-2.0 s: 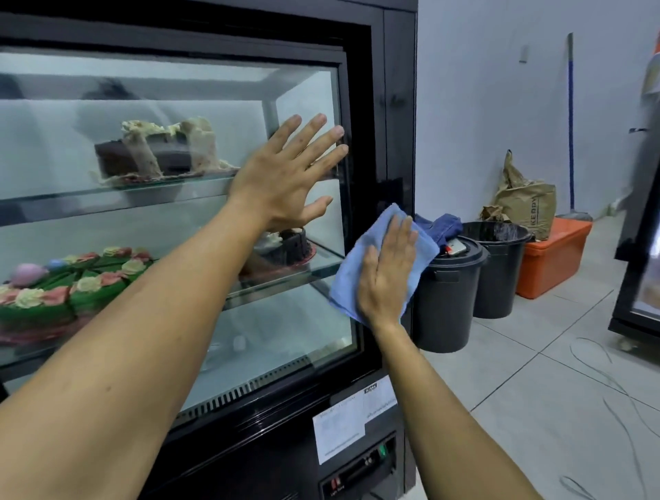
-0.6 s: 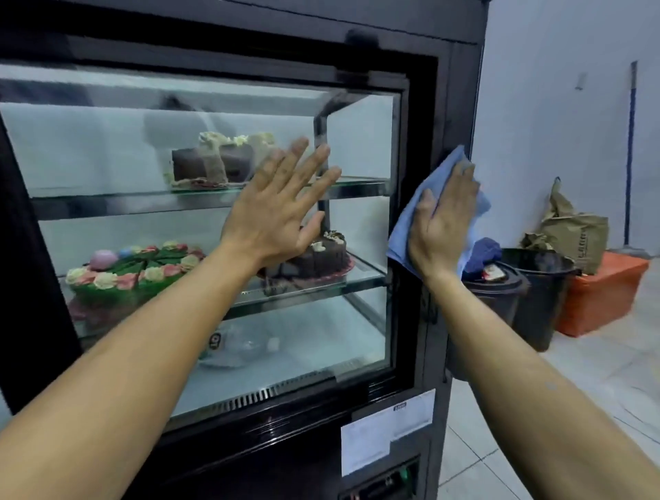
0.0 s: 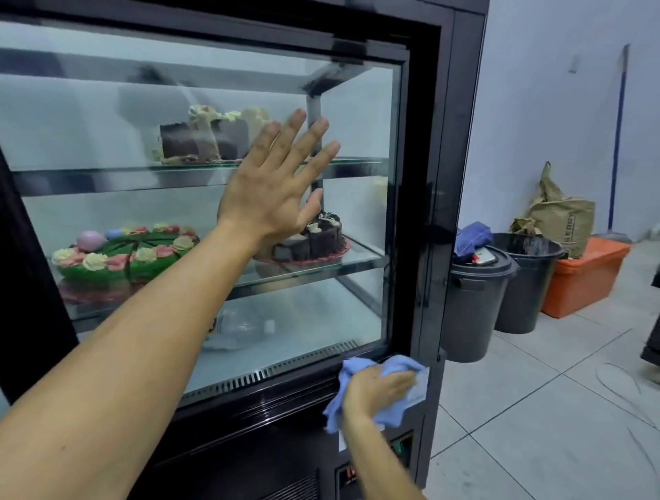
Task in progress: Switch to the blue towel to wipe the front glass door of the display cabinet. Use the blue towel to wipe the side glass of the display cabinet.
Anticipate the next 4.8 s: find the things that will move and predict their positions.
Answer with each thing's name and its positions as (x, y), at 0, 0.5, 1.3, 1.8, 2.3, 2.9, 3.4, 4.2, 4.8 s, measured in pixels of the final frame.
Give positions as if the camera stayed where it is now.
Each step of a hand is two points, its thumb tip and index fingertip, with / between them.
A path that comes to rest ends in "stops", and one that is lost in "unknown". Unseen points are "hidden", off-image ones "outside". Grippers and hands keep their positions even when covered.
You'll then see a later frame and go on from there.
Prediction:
light blue towel: (402, 362) (398, 286) (380, 96) (393, 116) outside outside outside outside outside
left hand: (320, 186)/(332, 132) (317, 186)/(327, 132) (198, 84)/(162, 2) (191, 61)/(170, 4) outside outside outside outside outside

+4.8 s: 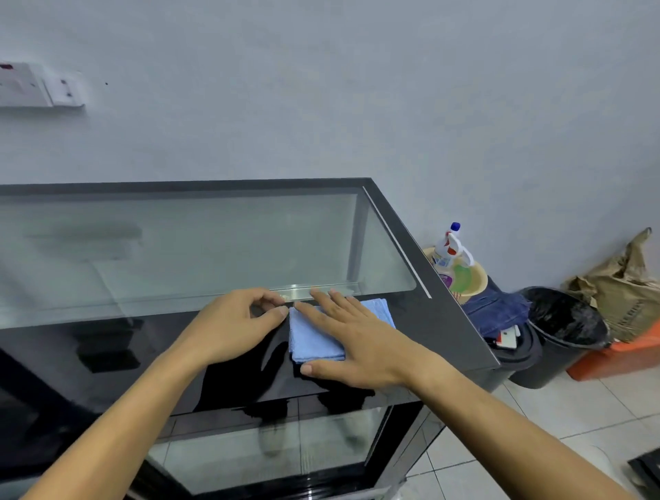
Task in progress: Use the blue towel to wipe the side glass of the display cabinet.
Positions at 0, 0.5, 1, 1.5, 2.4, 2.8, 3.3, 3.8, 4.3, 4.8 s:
light blue towel: (338, 330) (346, 335) (397, 250) (402, 243) (420, 275) (426, 274) (438, 279) (424, 299) (417, 288) (418, 302)
left hand: (284, 306)/(285, 305) (331, 316)/(311, 318) (392, 217)/(383, 221) (397, 248)/(383, 255) (383, 322)/(346, 323) (393, 315)/(359, 329) (459, 325)/(457, 314) (437, 373)/(450, 366) (432, 377)/(451, 371) (434, 379)/(449, 370)
right hand: (304, 366)/(296, 302) (345, 315)/(336, 305) (398, 258)/(395, 233) (427, 231)/(389, 234) (439, 294)/(403, 295) (444, 294)/(406, 293) (439, 303)/(438, 271) (427, 323)/(424, 293) (422, 301)/(417, 267) (431, 305)/(423, 272)

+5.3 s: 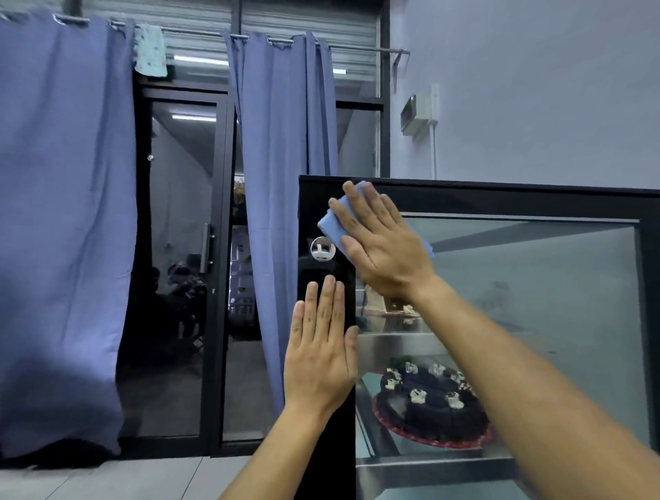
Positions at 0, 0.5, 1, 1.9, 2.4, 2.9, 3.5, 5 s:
light blue towel: (369, 223) (356, 216) (375, 224) (505, 227) (439, 223) (429, 252) (458, 240) (564, 226)
left hand: (347, 328)/(330, 286) (350, 356)/(338, 314) (346, 331)/(335, 290) (349, 231)/(343, 189) (351, 231)/(345, 188) (353, 231)/(345, 188) (363, 238)/(344, 189) (369, 245)/(346, 191)
right hand: (351, 237)/(339, 200) (334, 215)/(333, 173) (353, 222)/(359, 181) (494, 218)/(509, 186) (432, 233)/(435, 195) (401, 265)/(400, 223) (424, 241)/(440, 200) (553, 198)/(600, 199)

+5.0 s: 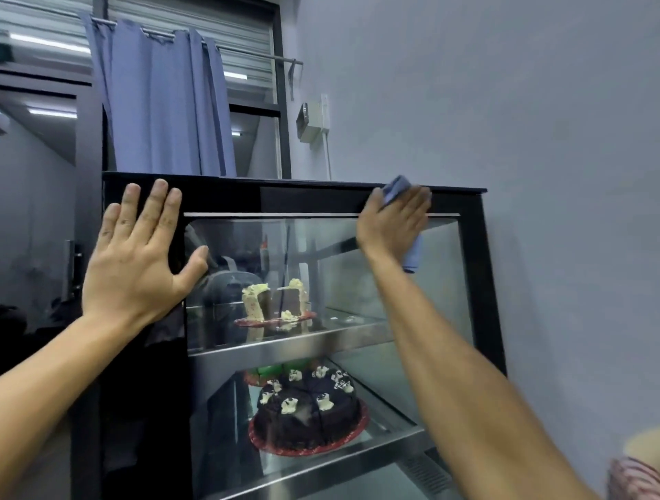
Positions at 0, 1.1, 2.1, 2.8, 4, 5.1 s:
light blue towel: (401, 222) (465, 258) (225, 273) (235, 264) (191, 339) (331, 315)
left hand: (200, 250)/(168, 191) (192, 243)/(164, 192) (164, 240)/(173, 198) (160, 217)/(189, 184) (165, 220)/(182, 181) (195, 296)/(173, 248)
right hand: (388, 196)/(426, 196) (459, 230)/(478, 226) (177, 284)/(185, 236) (201, 255)/(219, 214) (154, 371)/(132, 326) (311, 293)/(337, 263)

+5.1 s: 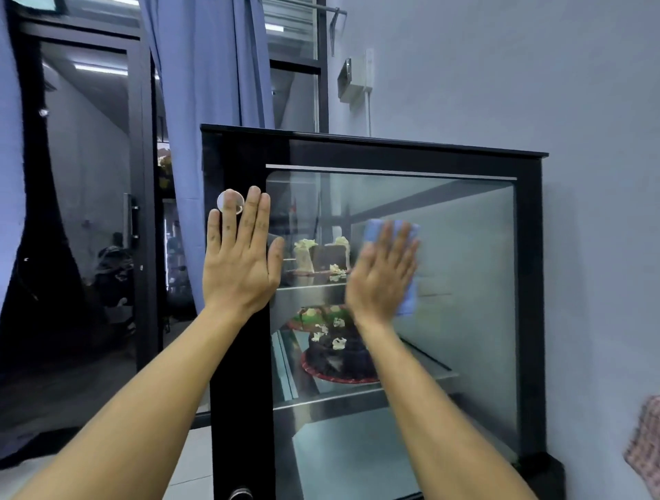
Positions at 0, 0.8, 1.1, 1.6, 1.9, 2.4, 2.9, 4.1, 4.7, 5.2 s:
light blue towel: (391, 264) (359, 227) (538, 261) (422, 266) (412, 271) (347, 262) (254, 276) (313, 343) (361, 267) (337, 300)
left hand: (275, 239)/(258, 195) (272, 243)/(257, 198) (274, 242)/(258, 198) (271, 244)/(257, 200) (271, 245)/(259, 201) (253, 201)/(269, 164) (245, 195)/(273, 168) (271, 263)/(261, 220) (268, 274)/(257, 231) (270, 275)/(257, 232)
right hand: (374, 243)/(398, 217) (336, 233)/(331, 200) (546, 255)/(561, 250) (412, 269)/(421, 243) (406, 257)/(431, 241) (329, 252)/(353, 225) (245, 290)/(214, 268) (299, 356)/(277, 331) (345, 279)/(338, 247) (318, 309)/(315, 274)

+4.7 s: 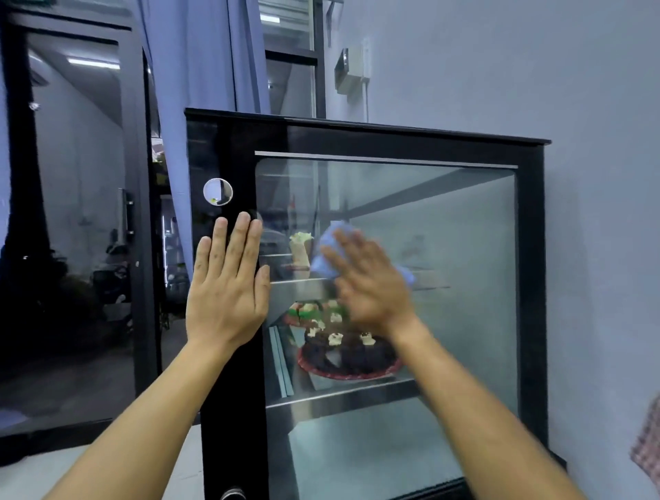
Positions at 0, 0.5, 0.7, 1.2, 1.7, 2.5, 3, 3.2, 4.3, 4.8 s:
light blue towel: (356, 260) (331, 294) (456, 236) (434, 242) (449, 221) (538, 298) (403, 332) (463, 338) (345, 322) (331, 353)
left hand: (258, 267)/(246, 222) (260, 268)/(246, 223) (260, 267)/(247, 222) (274, 279)/(262, 236) (278, 280)/(264, 237) (277, 279)/(263, 236) (253, 259)/(269, 221) (258, 263)/(275, 222) (261, 297)/(248, 253) (258, 321)/(246, 281)
right hand: (339, 272)/(332, 239) (311, 303)/(307, 267) (451, 232)/(462, 207) (429, 245)/(429, 215) (439, 215)/(451, 190) (544, 298)/(559, 294) (388, 341)/(394, 307) (455, 330)/(479, 330) (336, 330)/(323, 298) (312, 363)/(311, 325)

